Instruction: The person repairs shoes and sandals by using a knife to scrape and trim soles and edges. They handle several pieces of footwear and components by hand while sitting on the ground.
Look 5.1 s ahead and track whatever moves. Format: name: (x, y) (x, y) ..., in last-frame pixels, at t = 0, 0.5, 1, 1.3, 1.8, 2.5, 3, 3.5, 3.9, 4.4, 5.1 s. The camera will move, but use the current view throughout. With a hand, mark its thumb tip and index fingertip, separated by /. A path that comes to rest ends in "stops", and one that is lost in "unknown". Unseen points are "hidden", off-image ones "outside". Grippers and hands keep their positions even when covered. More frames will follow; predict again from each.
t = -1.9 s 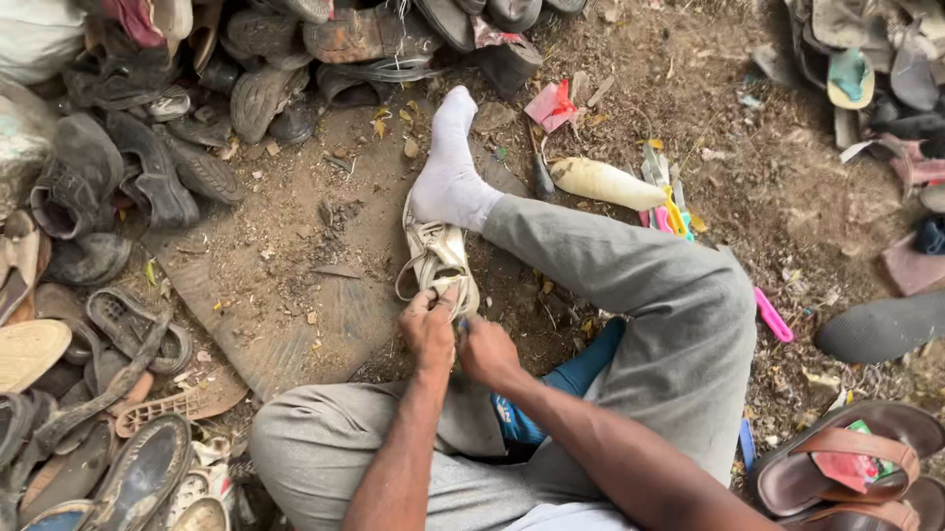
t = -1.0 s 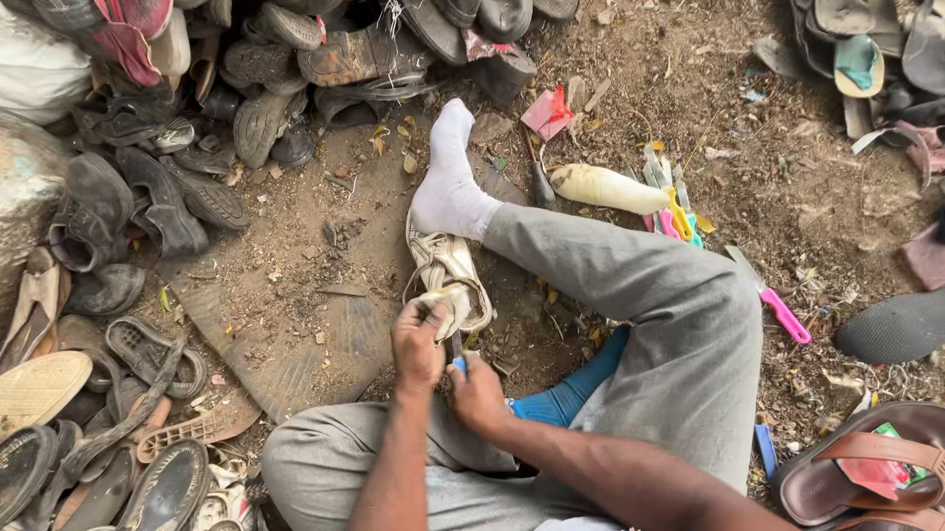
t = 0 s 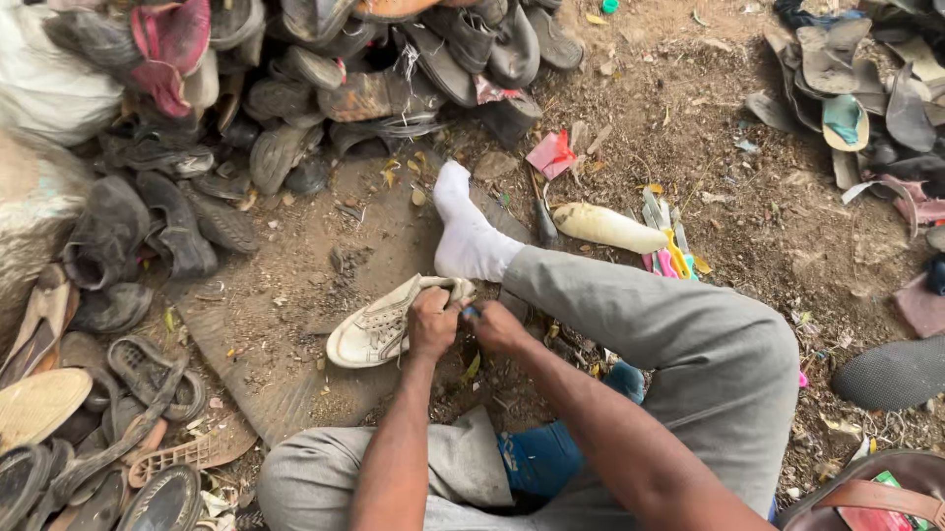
blue-handled knife: (470, 313) (456, 317) (462, 355) (466, 349) (470, 371) (431, 384) (459, 383) (485, 375) (493, 416) (501, 411) (503, 351)
white sneaker upper: (387, 322) (392, 320) (394, 317) (418, 315) (429, 315) (401, 305) (435, 295) (426, 294) (419, 303) (418, 336) (408, 336)
white sneaker sole: hidden hidden hidden hidden (458, 310) (457, 343) stops
left hand: (465, 295)/(450, 302) (444, 282)/(444, 286) (453, 320)/(439, 308) (459, 320)/(447, 308) (447, 307)/(435, 312) (402, 290)/(404, 296) (460, 335)/(398, 296) (462, 321)/(410, 317) (454, 326)/(412, 316) (431, 329)/(444, 327) (414, 338)/(389, 327)
right hand: (465, 316)/(471, 319) (457, 341)/(463, 335) (464, 364)/(465, 363) (465, 351)/(468, 350) (471, 376)/(476, 378) (449, 407)/(455, 408) (459, 391)/(464, 401) (483, 387)/(490, 389) (496, 433)/(505, 433) (509, 428)/(518, 419) (504, 368)/(506, 355)

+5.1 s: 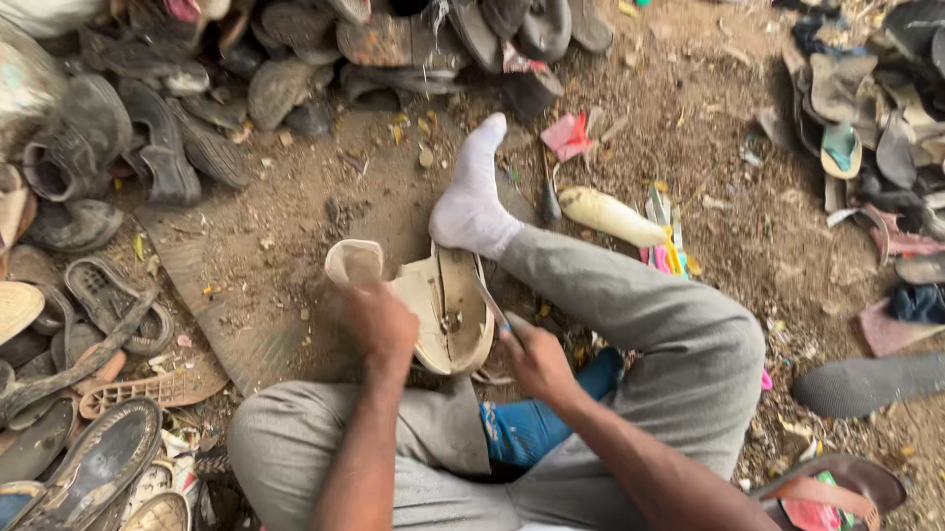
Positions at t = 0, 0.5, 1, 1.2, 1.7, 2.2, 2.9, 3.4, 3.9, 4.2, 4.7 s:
blue-handled knife: (499, 319) (430, 261) (440, 291) (454, 328) (460, 340) (485, 370) (453, 364) (543, 343) (524, 325) (513, 315) (489, 322)
white sneaker upper: (399, 295) (385, 304) (371, 322) (373, 340) (390, 349) (386, 414) (379, 443) (393, 452) (332, 474) (309, 311) (398, 314)
left hand: (405, 298)/(379, 284) (426, 267)/(410, 273) (421, 271)/(411, 285) (403, 285)/(389, 299) (393, 320)/(379, 333) (423, 397)/(409, 405) (391, 438)/(382, 448) (372, 469)/(365, 465) (272, 465)/(281, 481) (300, 294)/(298, 298) (436, 308)/(413, 284)
right hand: (500, 335)/(501, 323) (449, 276)/(434, 261) (449, 303)/(448, 297) (472, 349)/(459, 329) (487, 359)/(458, 332) (517, 388)/(478, 359) (488, 373)/(445, 350) (589, 372)/(539, 341) (657, 394)/(636, 393) (511, 345)/(527, 323) (477, 344)/(486, 351)

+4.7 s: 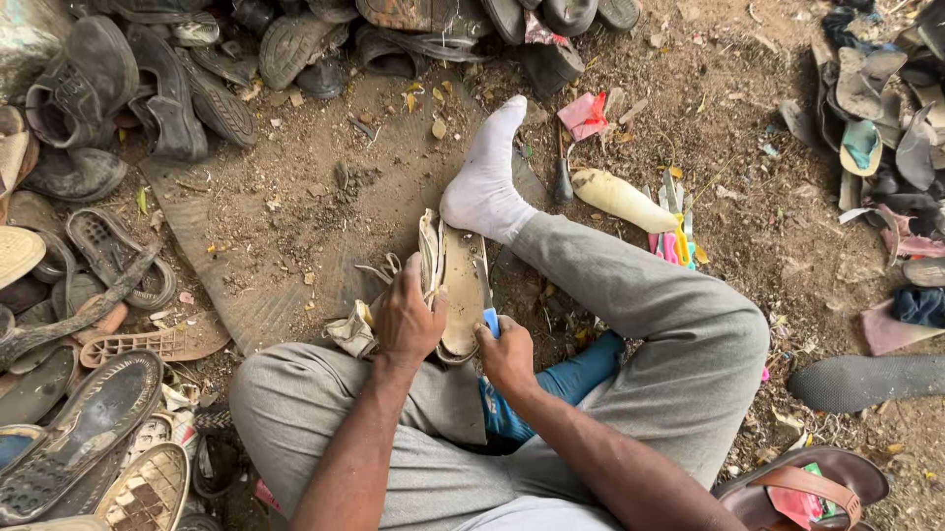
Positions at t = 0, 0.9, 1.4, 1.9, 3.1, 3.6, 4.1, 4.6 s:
blue-handled knife: (489, 307) (474, 272) (549, 236) (532, 242) outside (498, 72) outside (329, 65)
white sneaker upper: (399, 292) (373, 257) hidden hidden hidden hidden hidden hidden
orange-brown sandal: hidden outside outside outside outside outside (489, 32) (489, 32)
dark gray strap shoe: hidden hidden hidden hidden hidden (466, 53) (444, 87) (444, 87)
left hand: (438, 289)/(416, 263) (374, 273)/(352, 254) (814, 247)/(852, 143) (427, 304)/(417, 315) (372, 205)/(366, 201) (382, 204)/(377, 202) (391, 201)/(390, 200) (373, 202)/(379, 208)
right hand: (476, 328)/(484, 336) (471, 295)/(469, 302) (537, 253)/(530, 257) (515, 257)/(511, 261) outside (463, 62)/(464, 79) outside unknown

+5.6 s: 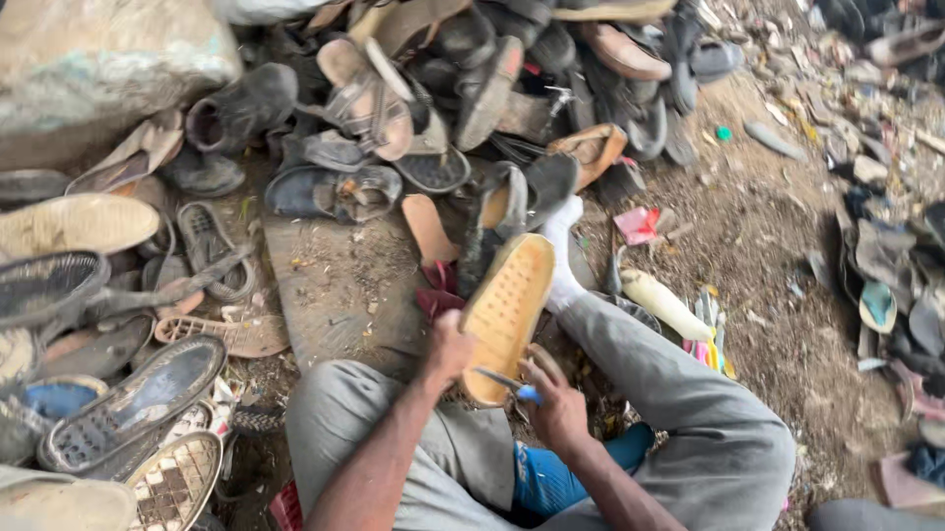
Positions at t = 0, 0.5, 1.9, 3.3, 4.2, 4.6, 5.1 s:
blue-handled knife: (515, 388) (627, 343) outside (559, 349) (556, 357) (563, 362) (574, 370)
tan perforated sole: (505, 317) (517, 377) outside hidden hidden hidden hidden
dusty black loafer with orange lining: (493, 221) (493, 221) (493, 221) (468, 272) (512, 261) (540, 320) (523, 343)
left hand: (476, 341)/(473, 329) (464, 383)/(461, 364) (427, 317)/(426, 321) (486, 329)/(472, 311) (472, 307)/(448, 317) (523, 358)/(492, 330) (537, 363)/(503, 298)
right hand: (531, 395)/(527, 366) (577, 363)/(578, 353) (709, 280)/(707, 296) (565, 368)/(568, 367) (569, 357)/(582, 336) (562, 283)/(543, 265) (529, 338)/(510, 325)

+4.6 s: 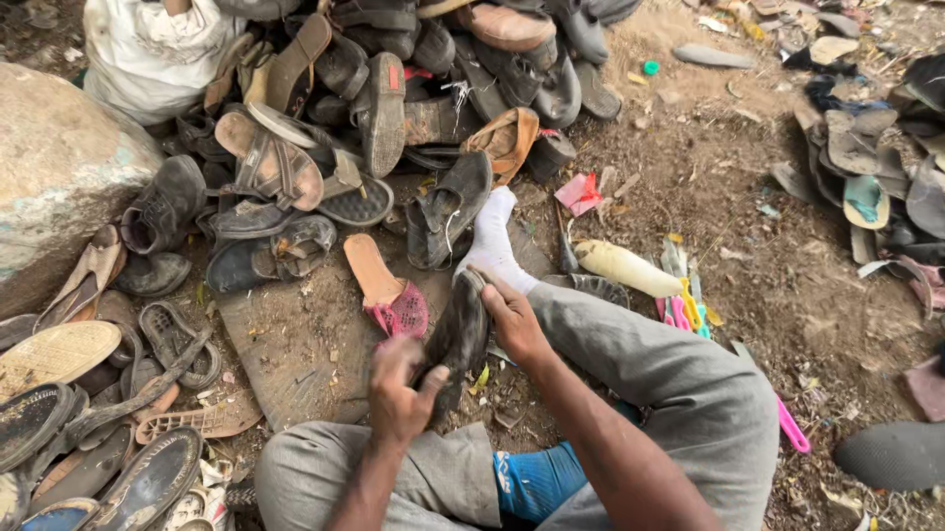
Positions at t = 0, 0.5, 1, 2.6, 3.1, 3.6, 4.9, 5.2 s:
dusty black loafer with orange lining: (458, 336) (433, 371) (428, 375) (361, 370) (362, 371) (376, 371) hidden hidden
black sole with orange patches: hidden hidden hidden (459, 390) (648, 343) hidden hidden hidden
pink slipper with orange sole: (384, 288) (384, 288) (384, 288) (384, 288) (384, 288) (384, 288) (446, 289) (432, 352)
left hand: (459, 374)/(428, 350) (464, 381)/(409, 325) (456, 381)/(398, 344) (296, 327)/(303, 345) (270, 326)/(267, 344) (319, 340)/(335, 345) (442, 343)/(433, 339) (392, 317)/(395, 300)
right hand: (485, 287)/(469, 271) (449, 357)/(434, 346) (448, 330)/(440, 353) (481, 406)/(481, 402) (668, 405)/(691, 373) (367, 423)/(387, 340) (432, 286)/(463, 249) (426, 357)/(436, 314)

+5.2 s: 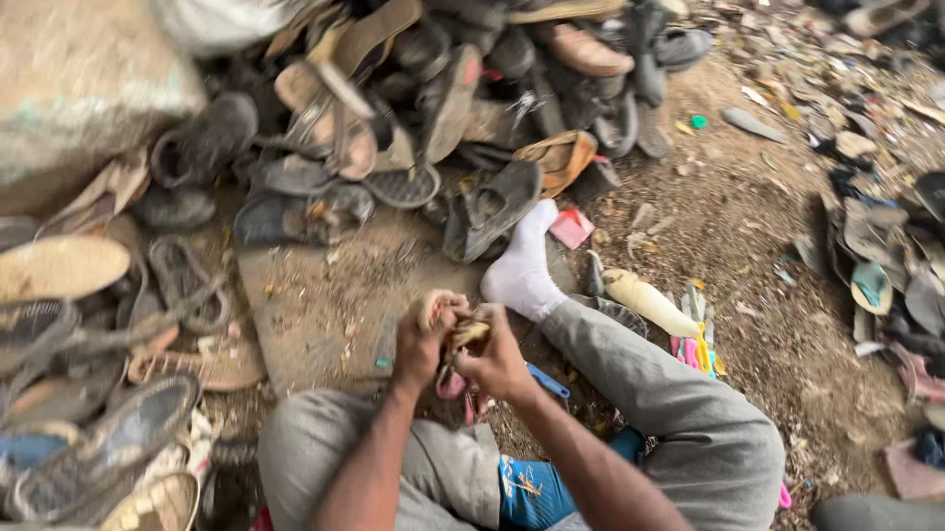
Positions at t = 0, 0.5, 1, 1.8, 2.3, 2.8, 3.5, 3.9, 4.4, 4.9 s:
blue-handled knife: (543, 381) (543, 381) (543, 381) (543, 381) (534, 368) (526, 357) (537, 341) (541, 343) (513, 353) (513, 347)
pink slipper with orange sole: (461, 351) (472, 355) (389, 361) (437, 319) hidden hidden hidden hidden hidden hidden
gray textured flip-flop: (399, 177) (399, 177) (399, 177) (399, 177) (399, 177) (417, 147) (466, 287) (456, 336) (473, 345) (461, 350)
left hand: (442, 309)/(442, 293) (461, 338)/(473, 336) (327, 297)/(355, 310) (360, 289)/(373, 299) (180, 436)/(190, 440) (419, 193)/(396, 175) (454, 353)/(438, 331) (478, 372)/(466, 371) (478, 349)/(471, 341) (490, 354)/(486, 359)
right hand: (462, 355)/(477, 314) (460, 415)/(485, 372) (427, 398)/(437, 369) (550, 419)/(555, 375) (547, 421)/(545, 374) (551, 391)/(552, 375) (547, 374)/(548, 368) (551, 372)/(551, 379) (523, 367)/(520, 372) (520, 363)/(520, 371)

